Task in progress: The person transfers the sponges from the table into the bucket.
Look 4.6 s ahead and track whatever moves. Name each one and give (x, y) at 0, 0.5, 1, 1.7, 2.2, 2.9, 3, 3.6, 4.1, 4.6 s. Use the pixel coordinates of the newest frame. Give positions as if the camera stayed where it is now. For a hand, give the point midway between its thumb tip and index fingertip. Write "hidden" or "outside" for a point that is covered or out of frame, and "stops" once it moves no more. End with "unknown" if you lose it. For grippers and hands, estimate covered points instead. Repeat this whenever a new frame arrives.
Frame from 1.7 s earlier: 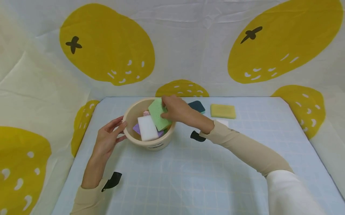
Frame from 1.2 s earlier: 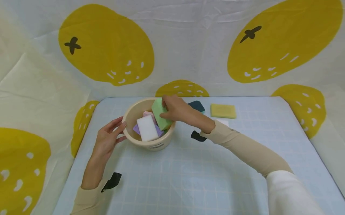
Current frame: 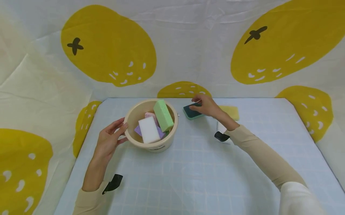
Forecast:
dark teal scouring sponge: (194, 110) (194, 111) (193, 110) (197, 113) (197, 113) (195, 103) (195, 102) (182, 99) (161, 107) (149, 117)
right hand: (191, 105) (193, 106) (192, 107) (196, 108) (198, 108) (199, 98) (198, 97) (186, 94) (165, 102) (151, 113)

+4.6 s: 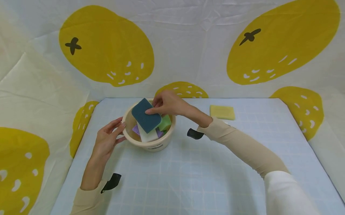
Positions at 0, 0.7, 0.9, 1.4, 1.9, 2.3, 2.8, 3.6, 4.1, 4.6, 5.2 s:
dark teal scouring sponge: (147, 116) (141, 124) (141, 126) stops
right hand: (149, 112) (143, 121) (143, 124) (145, 117) (160, 111) (173, 107) (189, 107) (212, 112) (222, 118) (225, 125) (224, 124)

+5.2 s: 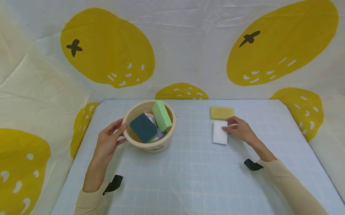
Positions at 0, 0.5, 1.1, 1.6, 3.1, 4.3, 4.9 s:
white sponge: (220, 133) (220, 126) (218, 117) (209, 111) (163, 108) (155, 112) (154, 114)
right hand: (225, 125) (226, 118) (223, 107) (214, 102) (164, 98) (148, 99) (146, 104)

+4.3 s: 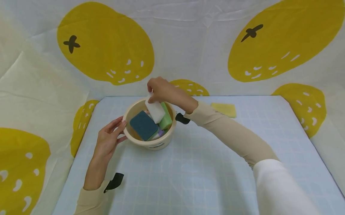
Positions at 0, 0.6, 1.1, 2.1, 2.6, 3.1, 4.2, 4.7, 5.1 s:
right hand: (147, 97) (146, 101) (158, 94) (193, 94) (206, 97) (217, 101) (224, 107) stops

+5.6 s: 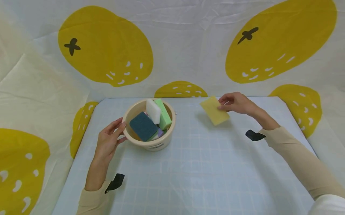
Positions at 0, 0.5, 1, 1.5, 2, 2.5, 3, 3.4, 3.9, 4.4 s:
yellow sponge: (215, 110) (207, 107) (197, 102) (182, 101) (163, 102) (149, 107) (142, 112) (140, 118) (143, 119) (145, 119)
right hand: (219, 106) (212, 103) (202, 98) (187, 97) (167, 98) (153, 102) (142, 105) (138, 111) (143, 113) (155, 107)

